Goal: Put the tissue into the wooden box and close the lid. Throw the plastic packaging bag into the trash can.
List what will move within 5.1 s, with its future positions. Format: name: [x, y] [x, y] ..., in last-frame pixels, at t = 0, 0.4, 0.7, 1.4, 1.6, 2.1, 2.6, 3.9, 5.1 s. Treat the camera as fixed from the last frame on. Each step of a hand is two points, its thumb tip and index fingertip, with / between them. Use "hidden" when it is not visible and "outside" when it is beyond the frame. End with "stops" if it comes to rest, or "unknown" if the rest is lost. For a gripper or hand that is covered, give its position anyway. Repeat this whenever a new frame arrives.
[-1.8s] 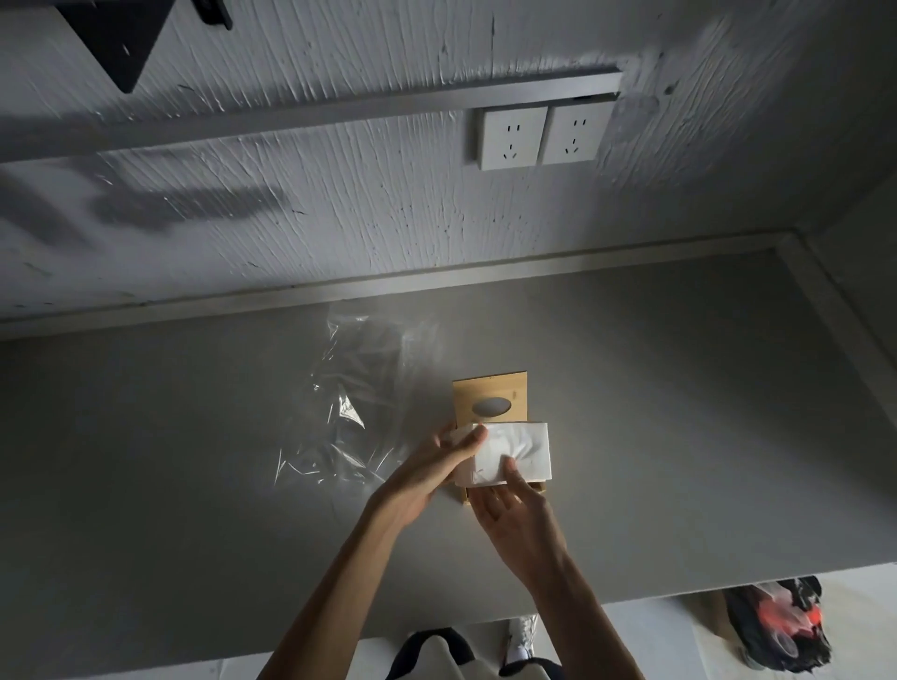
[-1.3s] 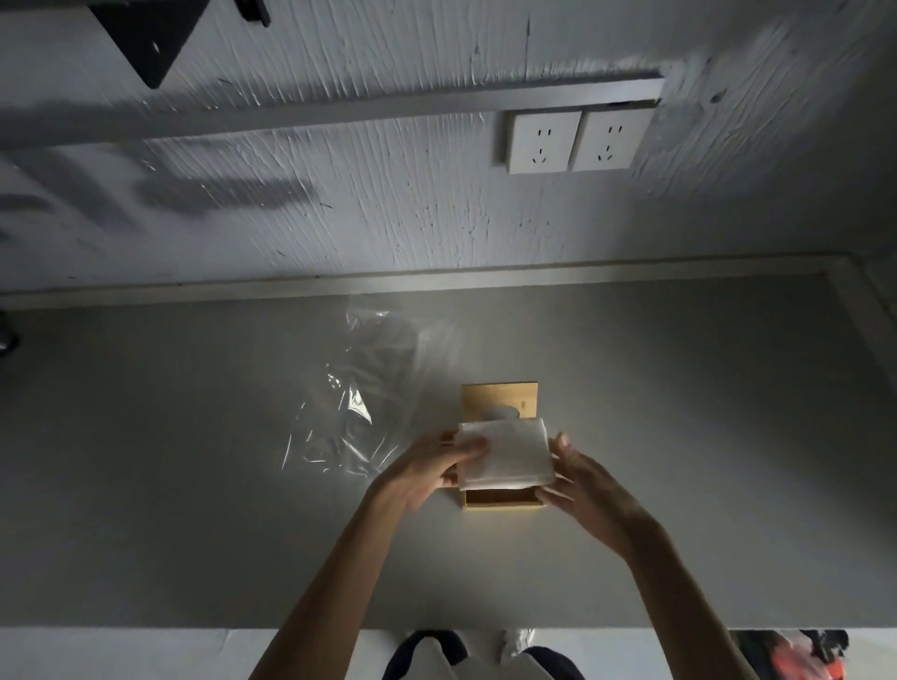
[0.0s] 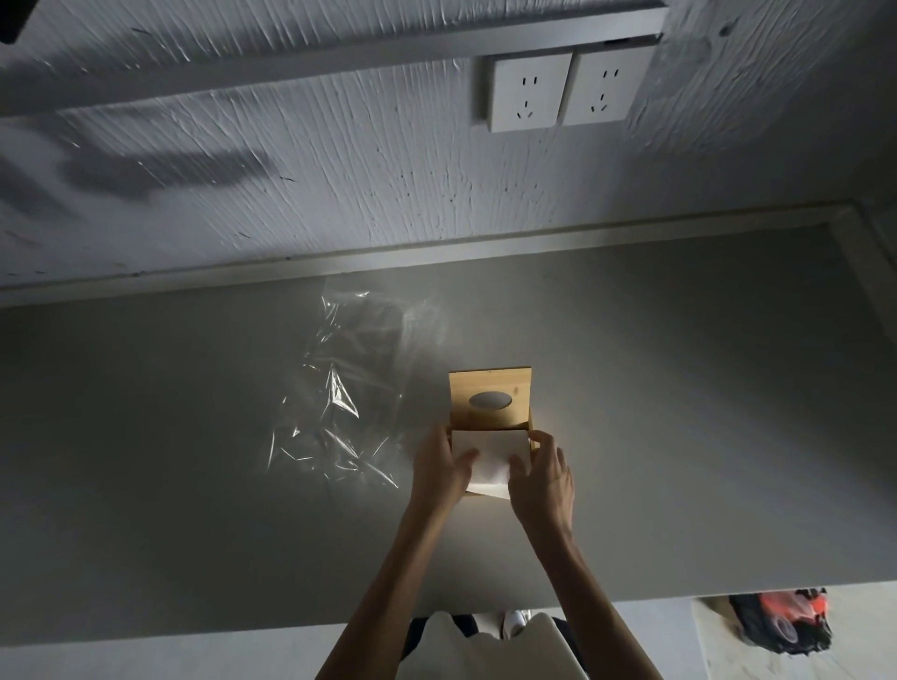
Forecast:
wooden tissue box with hinged lid: [491, 425] [491, 425] [491, 425] [491, 425] [491, 425] [491, 425] [498, 441] [497, 468] [509, 418]
left hand: [476, 450]/[464, 432] [474, 446]/[462, 425] [469, 443]/[454, 426] [467, 464]/[467, 439] [474, 478]/[472, 457] [464, 472]/[469, 447] [442, 382]/[459, 399] [487, 519]/[464, 457] [290, 345]/[295, 354]
right hand: [517, 459]/[531, 438] [521, 449]/[529, 429] [521, 456]/[538, 439] [521, 473]/[523, 440] [518, 481]/[522, 451] [516, 475]/[527, 442] [569, 383]/[531, 398] [520, 519]/[523, 471] [411, 366]/[409, 374]

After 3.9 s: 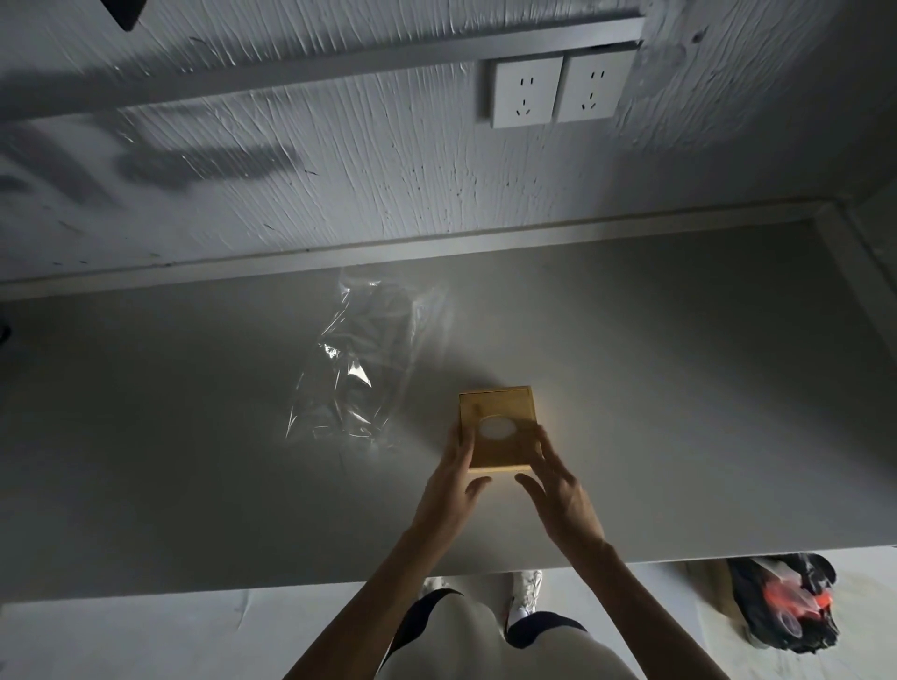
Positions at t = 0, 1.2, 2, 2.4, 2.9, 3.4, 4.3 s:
wooden tissue box with hinged lid: [499, 430] [509, 395] stops
clear plastic packaging bag: [370, 365] [363, 367] [381, 384] [495, 407] [534, 384] [563, 346] [576, 366]
left hand: [490, 478]/[469, 423] [310, 321]/[313, 333] [315, 344]/[317, 345] [399, 365]/[400, 370] [412, 351]/[417, 358] [454, 323]/[454, 324] [437, 350]/[461, 309]
right hand: [520, 479]/[523, 433] [420, 343]/[418, 351] [441, 348]/[433, 349] [573, 366]/[571, 366] [670, 428]/[623, 414] [686, 407]/[669, 385] [679, 342]/[657, 345]

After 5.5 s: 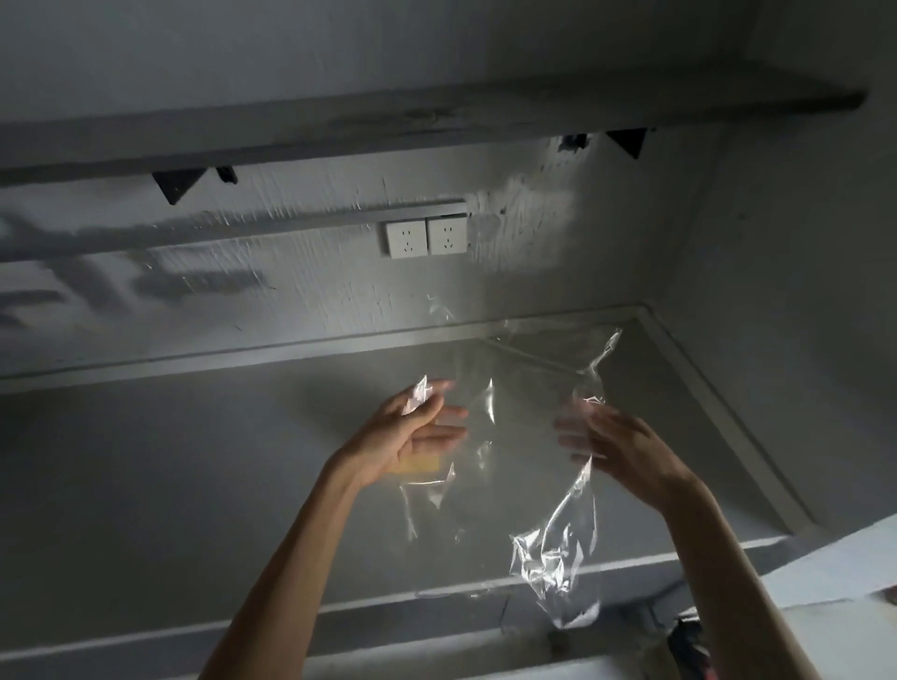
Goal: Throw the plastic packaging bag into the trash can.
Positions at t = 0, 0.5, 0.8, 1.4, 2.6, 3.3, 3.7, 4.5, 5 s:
clear plastic packaging bag: [514, 456] [564, 434] [573, 459] [565, 477] [465, 422] [466, 401] [460, 394] [506, 470] [630, 488]
left hand: [442, 403]/[451, 390] [454, 424]/[475, 411] [436, 404]/[463, 410] [514, 443]/[531, 389] [395, 396]/[420, 382] [350, 352]/[411, 334] [406, 383]/[413, 355] [474, 451]/[484, 439] [589, 471]/[588, 460]
right hand: [587, 408]/[562, 408] [641, 436]/[625, 413] [648, 414]/[632, 411] [579, 396]/[558, 360] [525, 393]/[530, 398] [540, 356]/[556, 383] [533, 406]/[537, 367] [510, 435]/[488, 356] [671, 519]/[672, 459]

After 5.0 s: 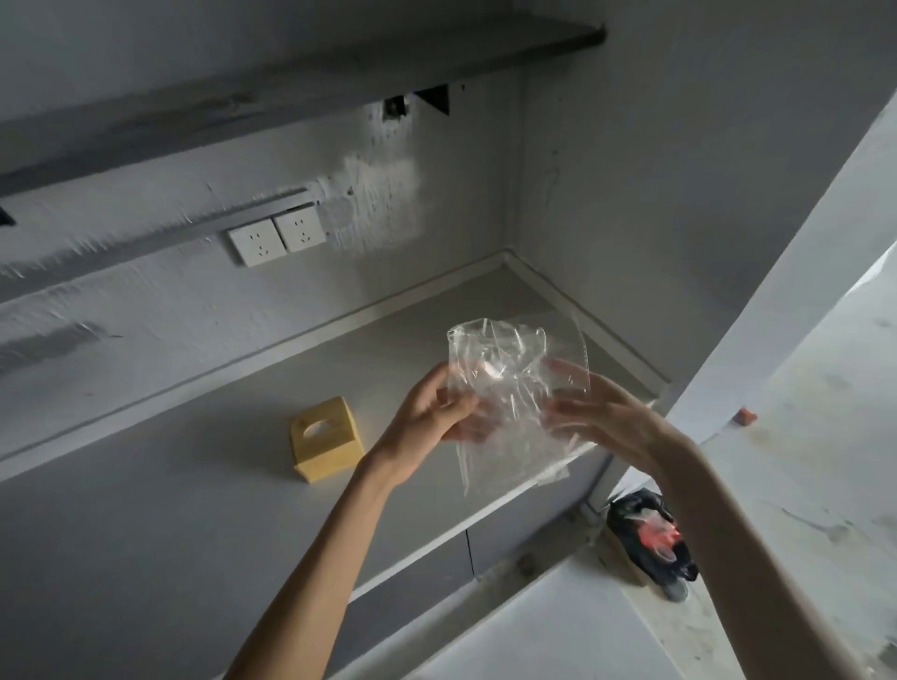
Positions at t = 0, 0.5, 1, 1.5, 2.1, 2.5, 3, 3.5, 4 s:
clear plastic packaging bag: [513, 400] [657, 406] [727, 462] [690, 519] [677, 515] [678, 519] [655, 528] [649, 530] [646, 530]
left hand: [477, 398]/[475, 389] [615, 383]/[629, 362] [712, 470]/[716, 441] [683, 511]/[684, 491] [642, 495]/[635, 501] [631, 509]/[627, 505] [621, 508]/[627, 511] stops
right hand: [548, 411]/[540, 364] [694, 400]/[697, 388] [840, 452]/[805, 433] [694, 521]/[712, 509] [692, 514]/[700, 503] [698, 518]/[707, 514] [645, 535]/[650, 532] [647, 523]/[645, 528] [651, 522]/[647, 525]

